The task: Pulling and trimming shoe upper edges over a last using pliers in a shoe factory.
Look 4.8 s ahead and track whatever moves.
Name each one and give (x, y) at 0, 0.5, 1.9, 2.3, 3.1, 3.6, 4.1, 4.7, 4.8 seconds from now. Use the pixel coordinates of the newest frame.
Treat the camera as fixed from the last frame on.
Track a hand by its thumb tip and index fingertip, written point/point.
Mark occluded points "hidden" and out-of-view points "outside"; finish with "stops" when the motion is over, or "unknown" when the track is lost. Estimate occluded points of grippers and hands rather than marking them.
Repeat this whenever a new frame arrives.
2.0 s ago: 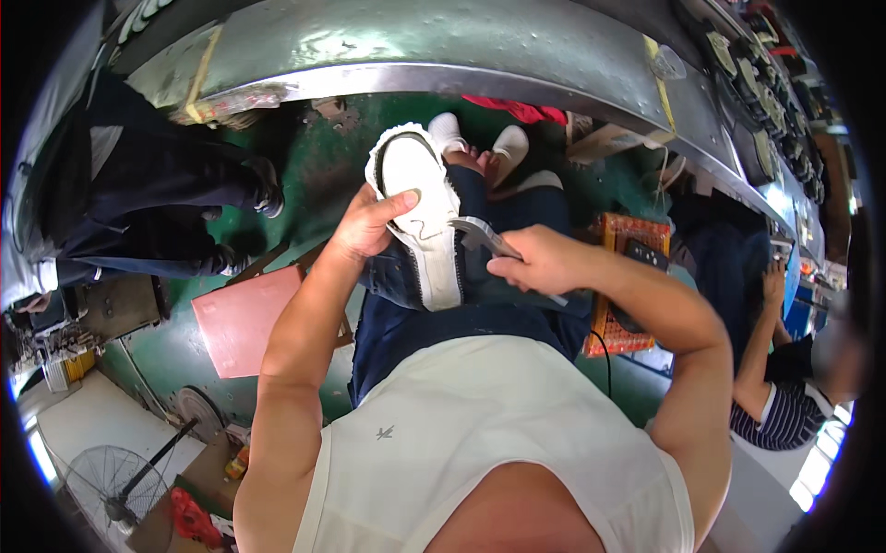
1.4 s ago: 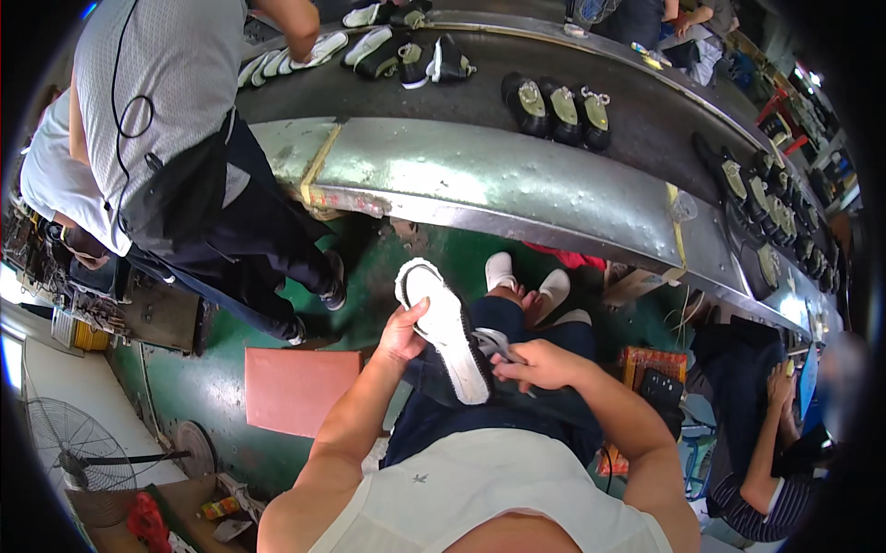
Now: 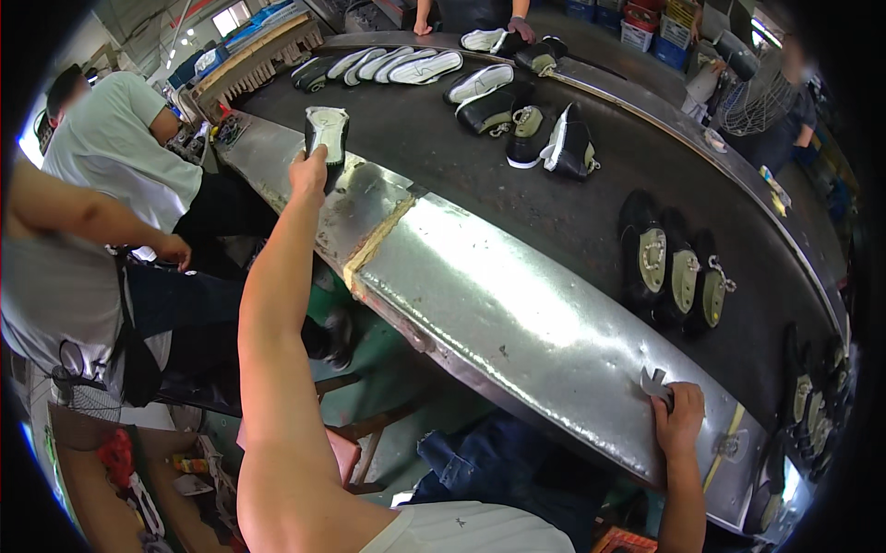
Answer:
black shoe on last with white underside: (325, 142) (330, 155) stops
metal lasting pliers: (659, 390) (658, 392) (663, 410) stops
black shoe on last with white underside: (496, 108) (496, 108) (496, 108) (496, 108) (496, 108) (496, 108) (496, 108) (518, 104) (515, 101)
left hand: (320, 147)/(321, 152) (326, 178)/(306, 165) (341, 335)/(350, 312) (414, 450)/(423, 439) (366, 476)/(363, 462) (435, 374)/(435, 353) (473, 121)/(444, 119) (527, 136)/(500, 131) (524, 121)/(493, 122)
right hand: (656, 400)/(672, 390) (655, 406)/(669, 392) (614, 478)/(635, 465) (552, 538)/(564, 534) (547, 547)/(559, 543) (640, 448)/(662, 428) (641, 434)/(664, 406) stops

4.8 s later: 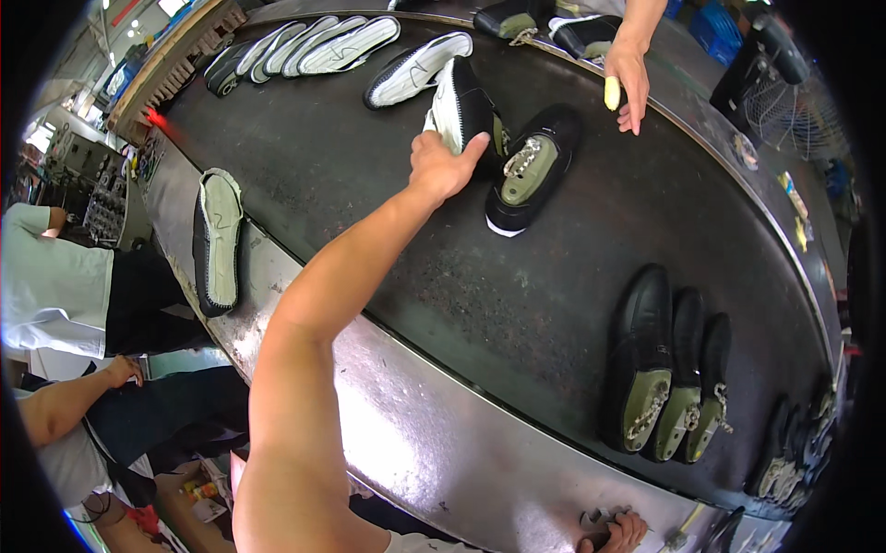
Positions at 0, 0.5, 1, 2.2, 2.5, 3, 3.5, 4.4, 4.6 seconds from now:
metal lasting pliers: (604, 525) (604, 525) (604, 525) (604, 525) (604, 525) (604, 525) (604, 525) outside outside
black shoe on last with loose white edging: (418, 71) (418, 71) (401, 91) (437, 472) (447, 498) outside outside outside outside
left hand: (480, 140)/(434, 138) (402, 79)/(346, 68) (392, 118)/(376, 127) (427, 512)/(404, 470) (413, 533)/(384, 492) outside outside outside outside
right hand: (586, 538)/(612, 519) (586, 538)/(611, 518) (586, 539)/(611, 524) (615, 534)/(632, 525) (616, 531)/(638, 524) (613, 530)/(637, 521) (611, 527)/(637, 515) outside outside

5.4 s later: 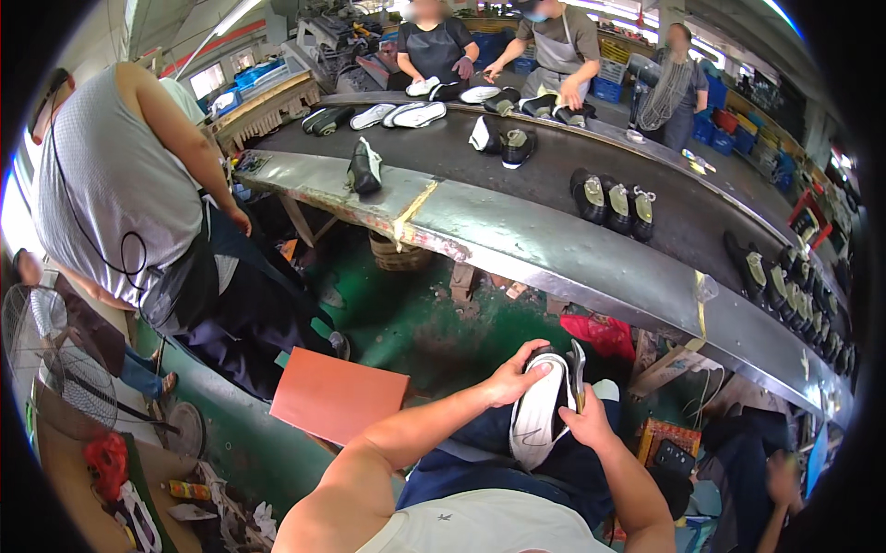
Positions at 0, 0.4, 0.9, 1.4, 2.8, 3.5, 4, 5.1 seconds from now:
metal lasting pliers: (576, 380) (567, 359) (567, 343) (591, 340) (652, 119) (566, 394) (555, 379) (607, 397)
black shoe on last with loose white edging: (537, 408) (549, 413) (551, 408) (547, 405) (527, 403) (540, 396) (534, 394) (563, 413)
left hand: (548, 366)/(550, 343) (564, 367)/(564, 347) (568, 366)/(569, 349) (557, 369)/(559, 343) (528, 361)/(529, 345) (544, 358)/(547, 343) (531, 358)/(532, 341) (551, 449)/(572, 417)
right hand: (566, 412)/(572, 388) (582, 373)/(581, 350) (574, 363)/(582, 344) (572, 374)/(580, 354) (633, 126)/(627, 144) (563, 419)/(557, 416) (560, 394)/(563, 388) (577, 413)/(587, 393)

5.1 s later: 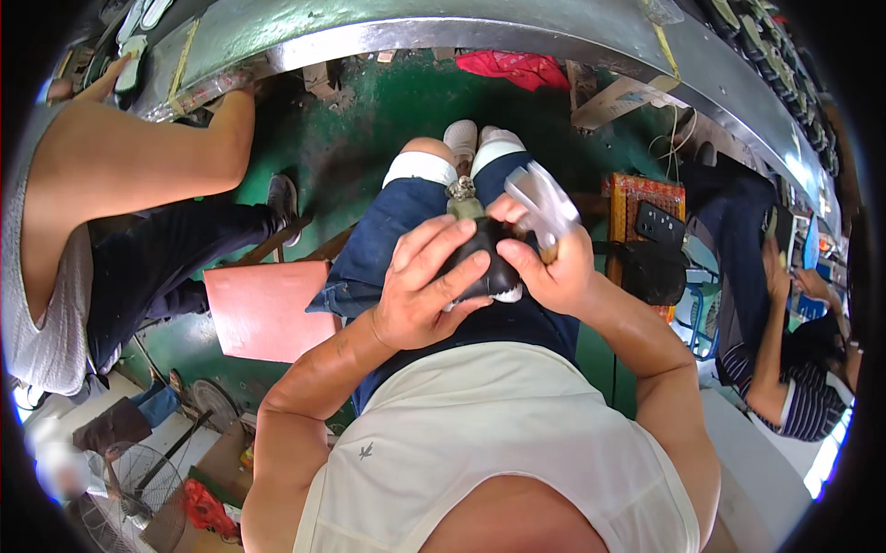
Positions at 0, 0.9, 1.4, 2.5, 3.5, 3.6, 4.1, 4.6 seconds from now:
metal lasting pliers: (543, 210) (494, 170) (534, 128) (512, 222) (535, 187) (534, 147) (512, 182) (492, 229)
black shoe on last with loose white edging: (475, 249) (462, 231) (486, 185) (497, 209) (493, 201) (493, 200) (490, 204) (487, 207)
left hand: (482, 298)/(490, 258) (487, 281)/(463, 236) (476, 229)/(447, 159) (475, 244)/(460, 194) (477, 209)/(481, 168) (480, 207)/(485, 167) (465, 229)/(441, 201) (473, 247)/(449, 203)
right hand: (499, 245)/(504, 206) (470, 204)/(465, 188) (528, 158)/(509, 142) (545, 247)/(543, 226) (547, 220)/(555, 221) (538, 185)/(547, 190) (520, 204)/(528, 214) (505, 248)/(516, 250)

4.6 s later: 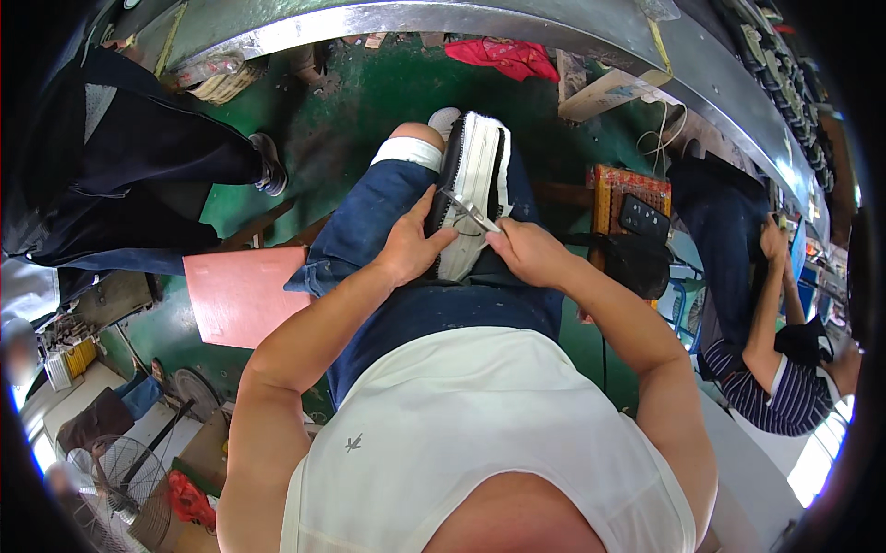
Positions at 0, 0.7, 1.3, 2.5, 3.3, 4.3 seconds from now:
metal lasting pliers: (475, 216) (549, 211) (516, 214) (506, 191) (550, 174) (514, 224)
black shoe on last with loose white edging: (471, 194) (451, 150) (473, 190) (480, 185) stops
left hand: (455, 233)/(432, 188) (438, 156)/(413, 65) (451, 182)/(448, 173) (474, 158)/(477, 150) (488, 151)/(483, 150) (501, 161)/(488, 156)
right hand: (487, 236)/(499, 238) (555, 220)/(536, 228) (531, 253)/(528, 242) (509, 217)/(511, 229) (562, 204)/(552, 209) (542, 250)/(532, 228)

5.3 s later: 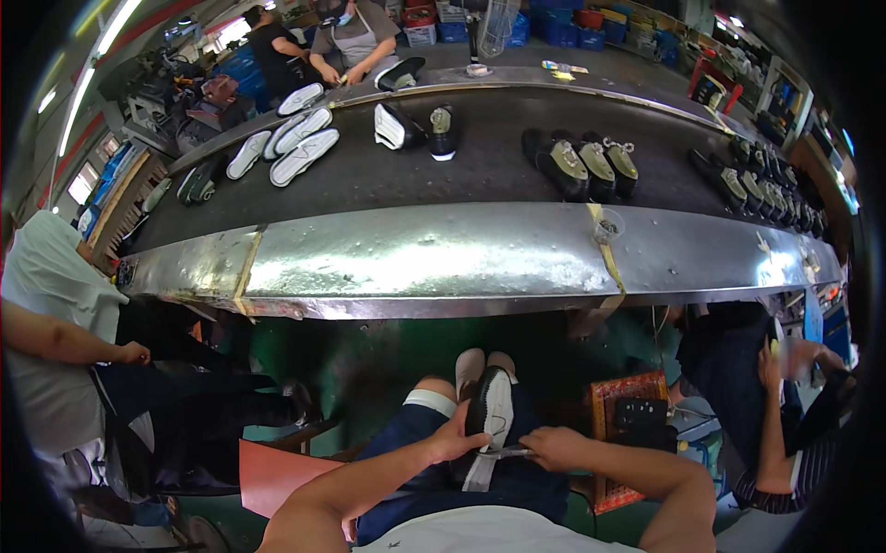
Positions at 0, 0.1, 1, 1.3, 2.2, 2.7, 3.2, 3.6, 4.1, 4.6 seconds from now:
metal lasting pliers: (509, 452) (509, 453) (504, 445) (494, 471) (524, 477) (517, 486) (487, 494) stops
black shoe on last with loose white edging: (486, 426) (487, 423) (489, 437) (482, 450) (447, 417) (434, 363) (428, 359) (408, 361) stops
left hand: (491, 441)/(480, 402) (491, 433)/(475, 398) (485, 460)/(456, 419) (476, 479)/(447, 437) (407, 449)/(443, 421) (393, 365)/(458, 370) (387, 356)/(451, 360) (378, 333)/(428, 331) (382, 333)/(431, 328) (386, 338)/(428, 326)
right hand: (528, 460)/(526, 448) (529, 460)/(526, 445) (511, 457)/(524, 455) (507, 478)/(522, 475) (530, 490)/(542, 487) (529, 488)/(540, 473) (466, 442)/(459, 405) (421, 417)/(419, 375) (432, 417)/(422, 401) (409, 382)/(403, 354)

